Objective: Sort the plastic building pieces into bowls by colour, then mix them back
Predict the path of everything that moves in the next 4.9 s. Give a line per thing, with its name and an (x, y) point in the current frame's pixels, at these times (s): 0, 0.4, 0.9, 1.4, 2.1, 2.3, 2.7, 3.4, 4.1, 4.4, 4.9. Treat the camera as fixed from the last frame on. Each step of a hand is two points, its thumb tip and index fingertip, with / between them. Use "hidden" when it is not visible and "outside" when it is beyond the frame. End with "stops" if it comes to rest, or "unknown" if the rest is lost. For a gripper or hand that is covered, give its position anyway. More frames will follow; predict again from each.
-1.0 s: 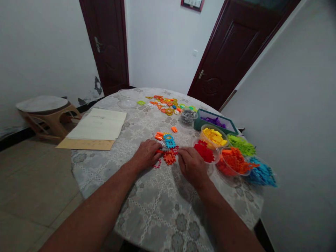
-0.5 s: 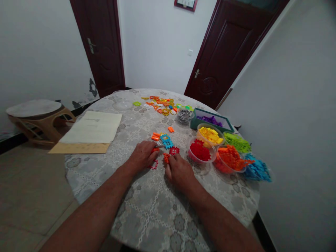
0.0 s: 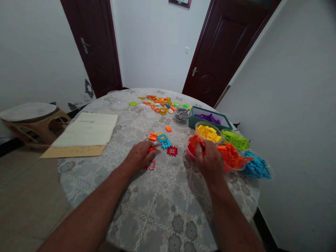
orange square piece: (152, 149) (149, 145) (151, 146) (163, 161) (153, 145) (150, 143) (153, 140) (188, 135) (224, 147) (224, 146) hidden
grey square piece: (155, 144) (153, 140) (152, 137) (166, 154) (190, 116) (190, 108) (176, 114) hidden hidden hidden hidden
left hand: (155, 151)/(155, 148) (153, 147)/(152, 148) (153, 142)/(153, 143) (168, 162)/(169, 162) (159, 146)/(159, 145) (154, 144)/(153, 143) (156, 141)/(156, 139) (158, 143)/(156, 144) (156, 146)/(156, 147) (156, 146)/(156, 147) (152, 142)/(152, 143)
right hand: (198, 146)/(197, 144) (199, 145)/(200, 139) (187, 154)/(186, 152) (171, 160)/(166, 150) (192, 116)/(192, 117) (191, 108)/(192, 110) (178, 115)/(176, 116) (190, 137)/(187, 134) (230, 146)/(227, 146) (229, 143)/(228, 145) (220, 143)/(220, 148)

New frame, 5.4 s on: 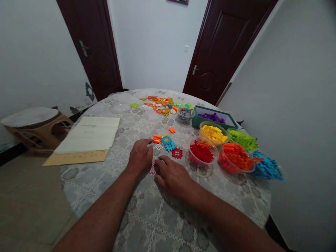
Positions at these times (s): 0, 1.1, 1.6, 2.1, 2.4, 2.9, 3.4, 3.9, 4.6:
red open frame piece: (153, 169) (158, 169) (164, 162) (204, 143) hidden hidden hidden hidden hidden
blue square pieces: (168, 143) (172, 142) (163, 136) (164, 140) (172, 144) (183, 151) (211, 152) (272, 156) hidden
left hand: (151, 147)/(154, 142) (167, 144)/(170, 143) (159, 133)/(157, 136) (162, 137)/(159, 135) (170, 141)/(166, 139) (179, 146)/(177, 142) (178, 148)/(174, 146) (172, 140)/(167, 140) (153, 137)/(152, 134)
right hand: (157, 178)/(154, 167) (160, 173)/(159, 171) (167, 162)/(162, 157) (207, 143)/(203, 136) (210, 142)/(204, 137) (185, 153)/(182, 147) (212, 152)/(208, 144) (280, 153)/(277, 149) (297, 161)/(289, 153)

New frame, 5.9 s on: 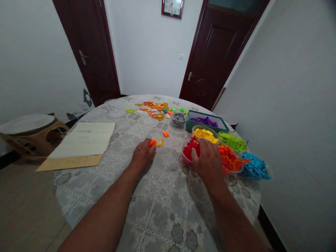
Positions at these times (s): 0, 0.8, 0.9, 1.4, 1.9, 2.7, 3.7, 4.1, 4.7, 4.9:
yellow square piece with white centre: (159, 142) (160, 143) (158, 143) (164, 139) (201, 130) (203, 135) stops
orange tube pieces: (152, 143) (168, 166) (166, 168) (167, 169) (166, 169) (169, 167) (184, 158) (181, 161) (219, 153) (214, 154)
small orange double-tube piece: (166, 134) (166, 134) (166, 134) (166, 134) (166, 134) (166, 135) (182, 151) (179, 155) (218, 149) (213, 150)
left hand: (155, 149)/(155, 147) (163, 151)/(162, 149) (159, 147)/(161, 140) (168, 141)/(166, 135) (206, 130)/(206, 122) (166, 137)/(167, 135) (184, 151)/(184, 148) (175, 149)/(179, 151) (184, 162)/(185, 153) (187, 168)/(189, 157)
right hand: (193, 149)/(195, 141) (169, 170)/(163, 160) (167, 172)/(162, 164) (166, 173)/(162, 165) (165, 174)/(161, 164) (168, 170)/(163, 160) (180, 160)/(181, 147) (176, 164)/(177, 150) (213, 153)/(215, 145) (210, 155)/(209, 146)

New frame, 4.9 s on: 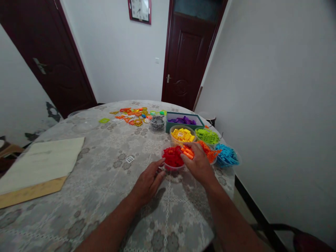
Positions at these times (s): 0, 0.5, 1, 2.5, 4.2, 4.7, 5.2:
clear plastic bowl for red pieces: (173, 159) (173, 159) (173, 159) (175, 158) (111, 171) (123, 161) (130, 156)
heap of red pieces: (173, 157) (173, 157) (173, 157) (174, 155) (107, 172) (119, 160) (126, 158)
orange tube pieces: (188, 153) (175, 158) (166, 162) (166, 159) hidden hidden hidden
small orange double-tube piece: (186, 149) (177, 155) (164, 159) hidden hidden hidden hidden
left hand: (163, 172)/(166, 160) (164, 174)/(167, 161) (164, 177)/(165, 160) (130, 164)/(133, 164) (94, 150)/(111, 151) (107, 152)/(116, 148) (107, 154)/(116, 149)
right hand: (184, 154)/(183, 145) (178, 157)/(175, 150) (169, 165)/(164, 159) (170, 170)/(168, 171) (122, 154)/(125, 157) (135, 154)/(136, 155) (141, 151)/(142, 151)

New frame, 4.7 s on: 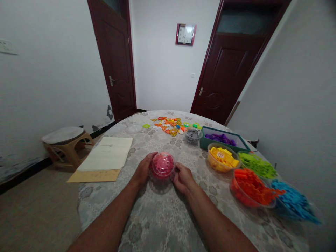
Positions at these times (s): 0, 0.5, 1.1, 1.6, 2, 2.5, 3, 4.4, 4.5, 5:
clear plastic bowl for red pieces: (162, 167) (169, 165) (172, 164) (186, 168) (200, 172) (214, 194) (228, 189) stops
heap of red pieces: (162, 167) (168, 166) (168, 169) (168, 173) (168, 173) (177, 169) (180, 171) (177, 173) (176, 172) (174, 174)
left hand: (154, 156)/(159, 153) (154, 158)/(158, 154) (156, 160)/(162, 157) (156, 160)/(161, 156) (161, 165)/(164, 160) (171, 175)/(172, 162) (172, 185)/(173, 171) (179, 166)/(178, 156) (180, 164)/(178, 154) (173, 172)/(171, 157)
right hand: (172, 163)/(173, 164) (178, 162)/(179, 162) (180, 162)/(181, 162) unknown

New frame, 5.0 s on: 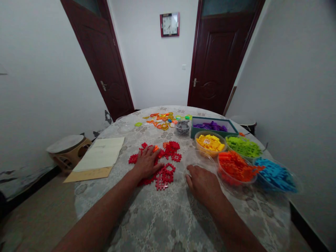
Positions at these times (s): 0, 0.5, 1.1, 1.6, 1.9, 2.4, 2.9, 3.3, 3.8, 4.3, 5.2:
clear bowl of orange pieces: (237, 169) (237, 169) (237, 169) (237, 169) (237, 169) (237, 169) (237, 169) (237, 170) (243, 181) (247, 181) (207, 170)
heap of red pieces: (159, 165) (156, 164) (156, 162) (155, 161) (154, 162) (151, 165) (149, 165) (152, 165) stops
left hand: (162, 163)/(160, 150) (161, 162)/(161, 152) (171, 157)/(170, 147) (165, 163)/(165, 152) unknown
right hand: (189, 176)/(189, 174) (186, 179)/(190, 176) (185, 178)/(189, 174) (184, 180)/(189, 175) (187, 167)/(189, 165) (250, 191)/(246, 181) (245, 186)/(241, 180) (244, 186)/(239, 183) (254, 205)/(249, 198) (260, 211)/(257, 202) (222, 208)/(225, 196)

